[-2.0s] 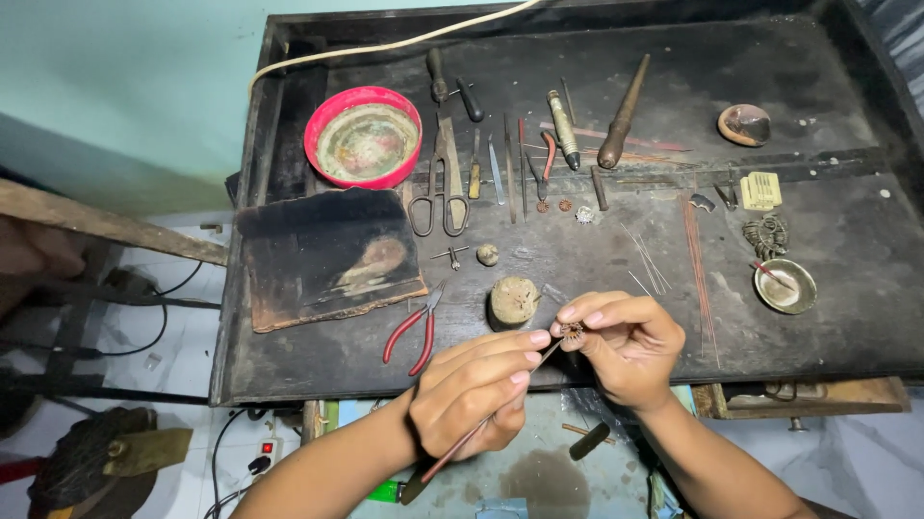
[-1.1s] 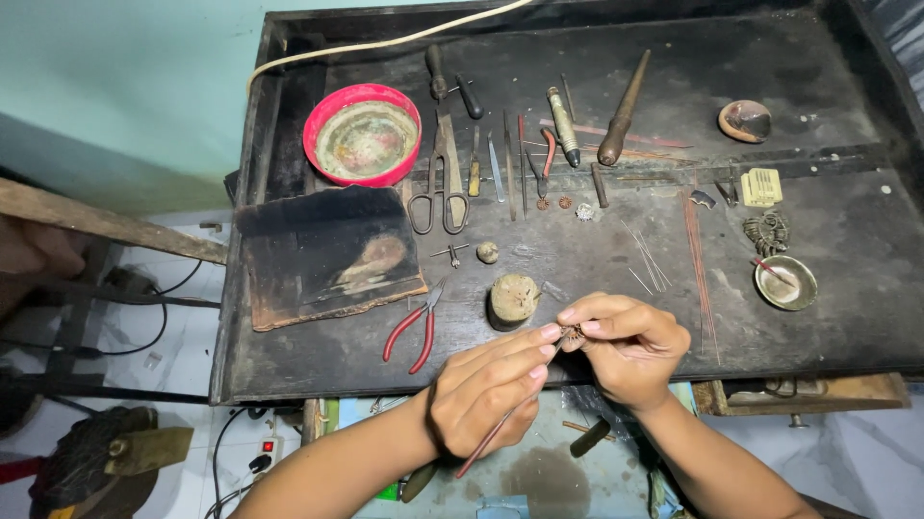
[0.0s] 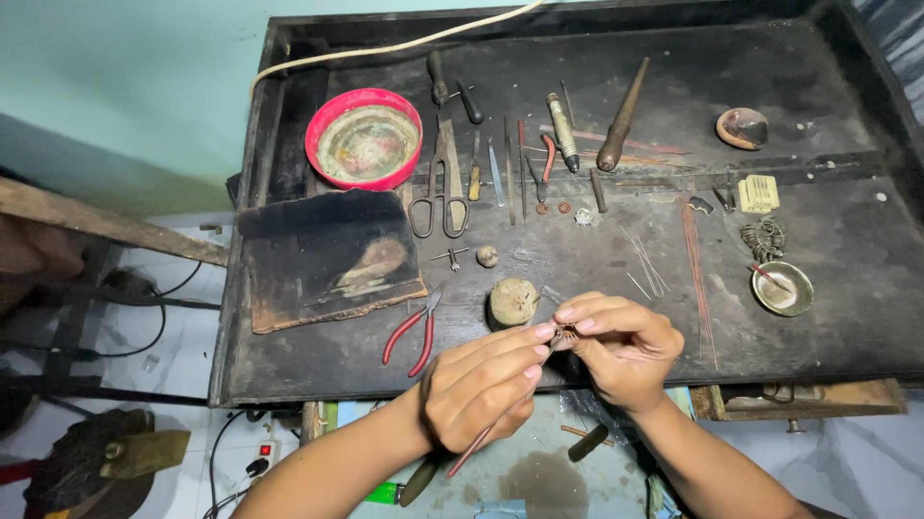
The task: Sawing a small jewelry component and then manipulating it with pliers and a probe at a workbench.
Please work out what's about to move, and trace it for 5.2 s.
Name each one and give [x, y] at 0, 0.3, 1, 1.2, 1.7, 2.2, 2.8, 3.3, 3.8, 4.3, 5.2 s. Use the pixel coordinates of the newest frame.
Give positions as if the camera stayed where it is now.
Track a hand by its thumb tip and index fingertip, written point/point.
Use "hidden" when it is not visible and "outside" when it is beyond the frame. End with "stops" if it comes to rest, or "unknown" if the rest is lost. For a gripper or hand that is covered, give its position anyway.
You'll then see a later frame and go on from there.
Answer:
thin needle file with reddish handle: [502, 411] [502, 410] [495, 409] [500, 405] [499, 405] [494, 403] [500, 399] [496, 404] [484, 405] [498, 408] [499, 411]
left hand: [530, 394]/[535, 373] [528, 392]/[534, 370] [516, 411]/[525, 378] [524, 400]/[529, 375] [523, 395]/[534, 370] [517, 391]/[528, 371] [523, 400]/[531, 366] [523, 386]/[530, 370] [509, 407]/[520, 373] [520, 406]/[526, 375] [526, 390]/[530, 372]

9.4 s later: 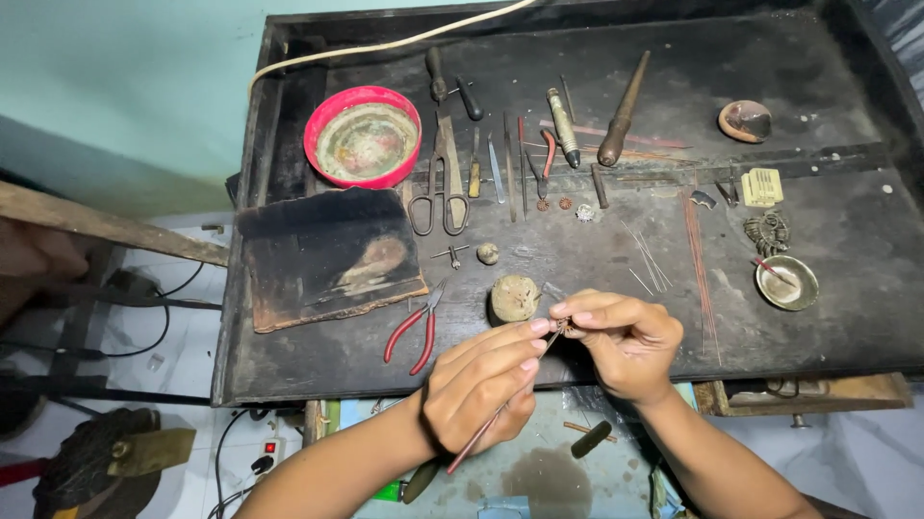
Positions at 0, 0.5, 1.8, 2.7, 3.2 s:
left hand: [527, 395]/[533, 366] [534, 394]/[539, 366] [529, 393]/[532, 362] [534, 386]/[538, 362] [540, 380]/[538, 368]
right hand: [570, 323]/[580, 325] [572, 317]/[579, 325] [568, 322]/[585, 305] [564, 326]/[584, 320] [566, 328]/[586, 327]

